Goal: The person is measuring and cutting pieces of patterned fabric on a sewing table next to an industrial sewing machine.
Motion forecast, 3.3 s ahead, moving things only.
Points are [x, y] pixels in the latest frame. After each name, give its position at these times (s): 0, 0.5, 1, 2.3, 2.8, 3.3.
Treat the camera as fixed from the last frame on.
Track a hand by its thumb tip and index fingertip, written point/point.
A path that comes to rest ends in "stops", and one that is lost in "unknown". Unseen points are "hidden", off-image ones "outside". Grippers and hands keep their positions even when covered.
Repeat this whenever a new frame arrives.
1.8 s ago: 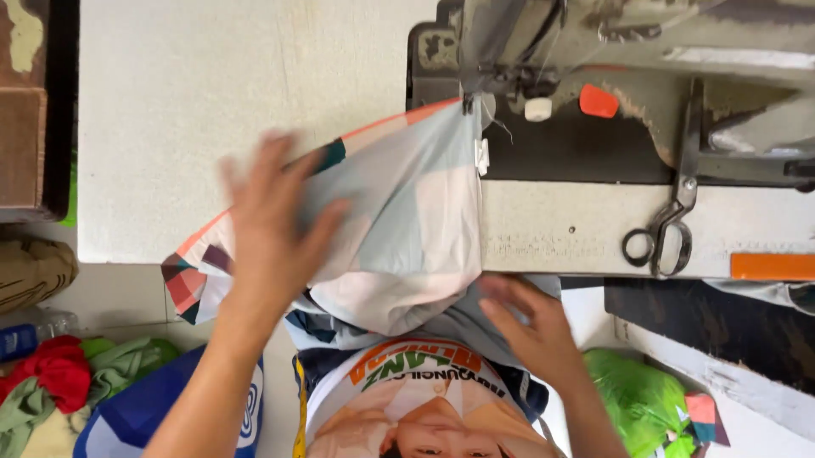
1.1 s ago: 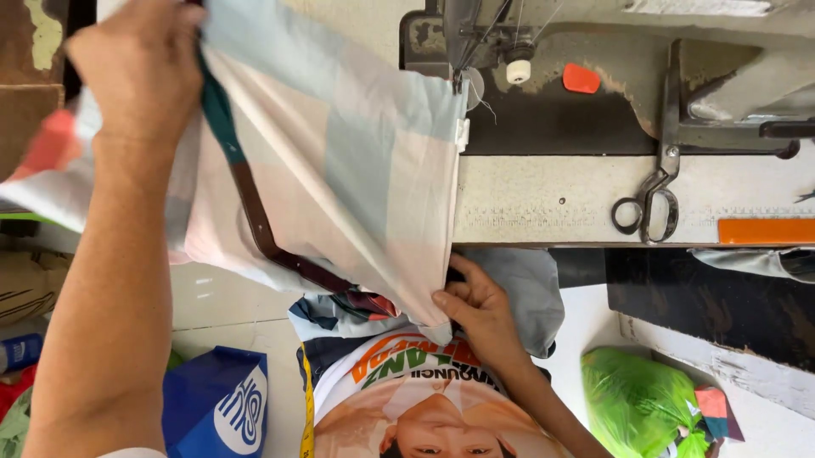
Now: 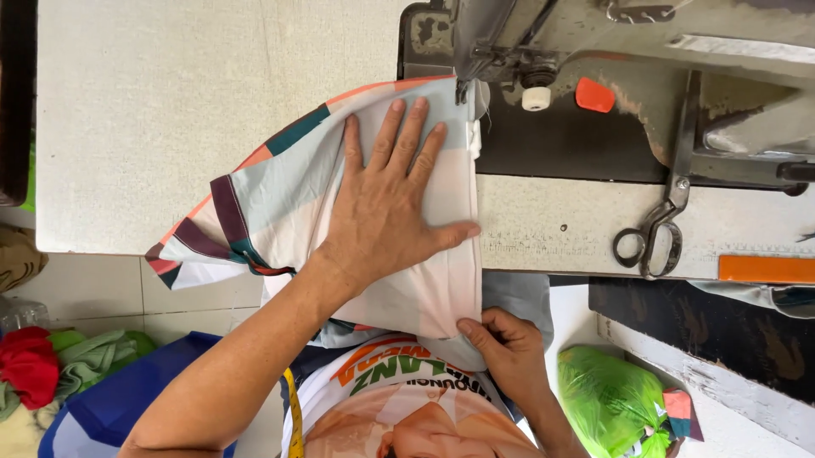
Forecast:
pastel checked shirt: [350, 210] [338, 189] [326, 173] [299, 149] [296, 146] [295, 135]
left hand: [480, 230]/[440, 121] [477, 184]/[443, 75] [479, 147]/[450, 29] [374, 112]/[385, 69] [466, 240]/[466, 216] [472, 238]/[445, 158]
right hand: [463, 325]/[470, 339] [462, 297]/[467, 306] [459, 287]/[462, 300] [460, 275]/[439, 284] [475, 288]/[472, 293] [473, 280]/[472, 247]

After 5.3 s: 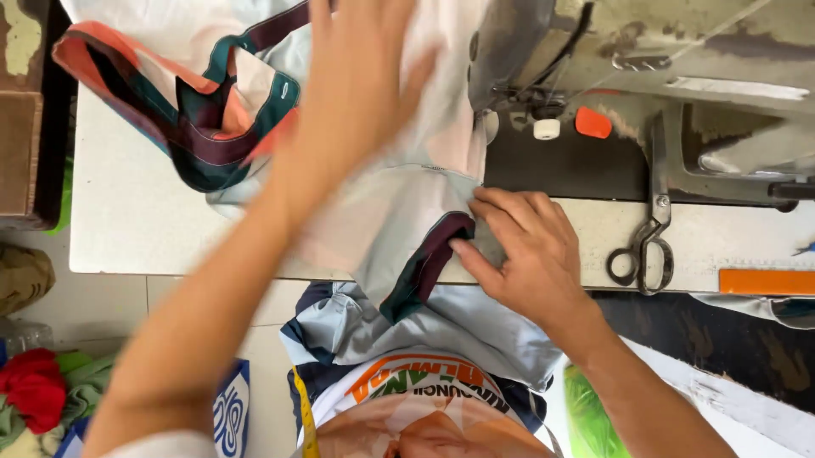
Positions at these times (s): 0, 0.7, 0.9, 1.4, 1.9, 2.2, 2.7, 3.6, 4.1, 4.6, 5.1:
pastel checked shirt: [325, 121] [304, 136] [312, 116] [320, 90] [325, 75] [322, 59] [310, 55] [353, 72] [358, 68] [353, 80] [357, 75]
right hand: [457, 239]/[473, 208] [486, 254]/[473, 219] [471, 251]/[473, 208] [467, 250]/[469, 201] [459, 239]/[471, 182] [456, 221]/[471, 162] [457, 220]/[475, 152] [458, 213]/[470, 160] [460, 164]/[456, 180] [459, 181]/[464, 196] [471, 193]/[466, 186]

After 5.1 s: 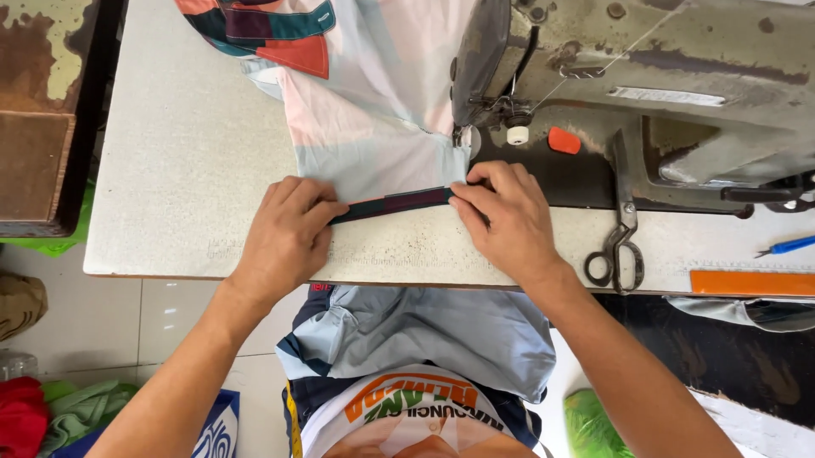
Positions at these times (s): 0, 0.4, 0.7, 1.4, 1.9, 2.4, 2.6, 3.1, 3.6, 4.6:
pastel checked shirt: [360, 83] [361, 90] [360, 84] [360, 91] [360, 96] [364, 106] stops
yellow tape measure: [293, 422] [293, 422] [293, 422] [293, 422] [293, 422] [293, 422] outside [274, 427] [244, 387] [316, 314]
left hand: [326, 216]/[344, 213] [334, 230]/[349, 229] [332, 231]/[347, 229] [330, 232]/[343, 226] [326, 242]/[343, 234] [261, 305]/[257, 293] [261, 377]/[263, 417] [202, 352]/[209, 351] [225, 299]/[240, 288] [414, 198]/[406, 212]
right hand: [458, 196]/[454, 190] [471, 202]/[459, 190] [481, 195]/[481, 158] [461, 178]/[470, 175] [461, 197]/[457, 186] [468, 217]/[459, 199] [468, 217]/[461, 198] [467, 211]/[461, 192] [467, 211]/[456, 197] [472, 215]/[447, 194]

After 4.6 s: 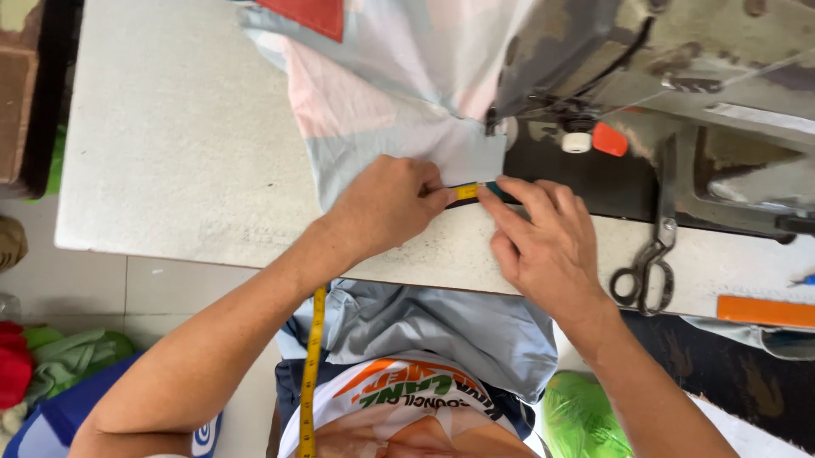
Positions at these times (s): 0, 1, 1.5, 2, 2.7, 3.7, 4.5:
pastel checked shirt: [388, 76] [388, 76] [388, 76] [388, 76] [388, 76] [391, 81] [391, 57]
yellow tape measure: [318, 305] [220, 296] [221, 249] [276, 259] [260, 257] [294, 262] [329, 219]
orange tailor's chalk: [610, 140] [610, 140] [610, 140] [568, 158] [501, 185] [599, 178] [599, 178]
left hand: [440, 192]/[428, 206] [302, 219]/[287, 234] [354, 207]/[353, 211] [465, 195]/[469, 195] [464, 195]/[471, 195] [478, 242]/[479, 244] [460, 209]/[486, 169]
right hand: [505, 220]/[480, 194] [498, 210]/[463, 193] [503, 220]/[474, 194] [558, 179]/[569, 148] [506, 192]/[509, 187] [526, 221]/[498, 194] [527, 197]/[500, 161]

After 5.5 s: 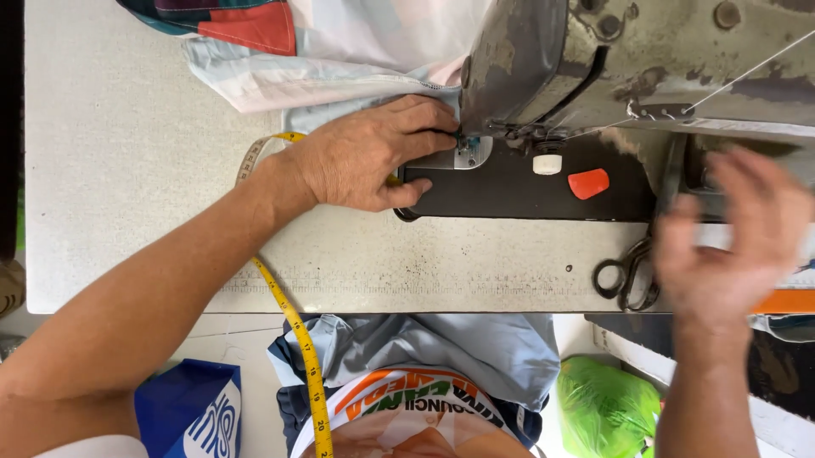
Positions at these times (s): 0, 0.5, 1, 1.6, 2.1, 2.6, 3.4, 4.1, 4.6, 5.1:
pastel checked shirt: [325, 57] [327, 29] outside [236, 74] [215, 125] [210, 126] [245, 163] [245, 160] [245, 158] [250, 167]
large metal scissors: [649, 242] [649, 242] [649, 242] [662, 238] [467, 313] [451, 292] [483, 319] [481, 317] [484, 323] [462, 304]
left hand: [431, 184]/[455, 142] [429, 175]/[451, 145] [473, 111]/[484, 79] [354, 172]/[330, 112] [331, 197]/[321, 197] [358, 226]/[340, 199] [396, 293]/[375, 206] [395, 292]/[375, 205] [401, 297]/[376, 210] [406, 309]/[383, 215]
right hand: [692, 195]/[713, 158] [774, 202]/[775, 206] unknown

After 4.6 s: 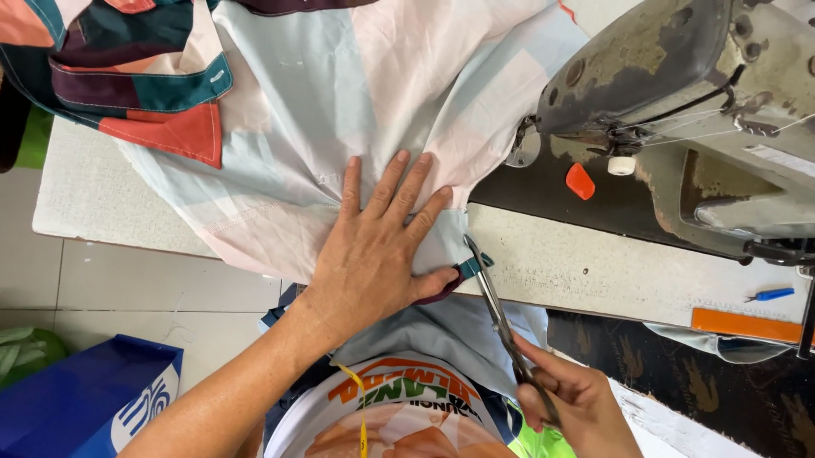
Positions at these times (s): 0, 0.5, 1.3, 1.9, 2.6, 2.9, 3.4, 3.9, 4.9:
pastel checked shirt: [318, 114] [321, 125] [307, 141] [295, 152] [292, 153] [285, 163] [283, 161] [279, 180] [289, 204]
large metal scissors: [499, 318] [485, 296] [503, 303] [522, 324] [517, 309] [509, 304] [513, 306] [507, 303] [495, 287]
left hand: [458, 275]/[450, 187] [460, 287]/[457, 194] [305, 223]/[219, 166] [489, 263]/[488, 166] [488, 266]/[478, 169] [489, 282]/[476, 182] [469, 212]/[452, 109] [472, 245]/[450, 141] [466, 245]/[448, 145]
right hand: [521, 389]/[515, 334] [488, 362]/[497, 304] [509, 370]/[513, 309] [534, 394]/[537, 337] [521, 378]/[528, 322] [505, 372]/[520, 307] [522, 369]/[526, 316] [516, 371]/[518, 313] [497, 358]/[508, 296]

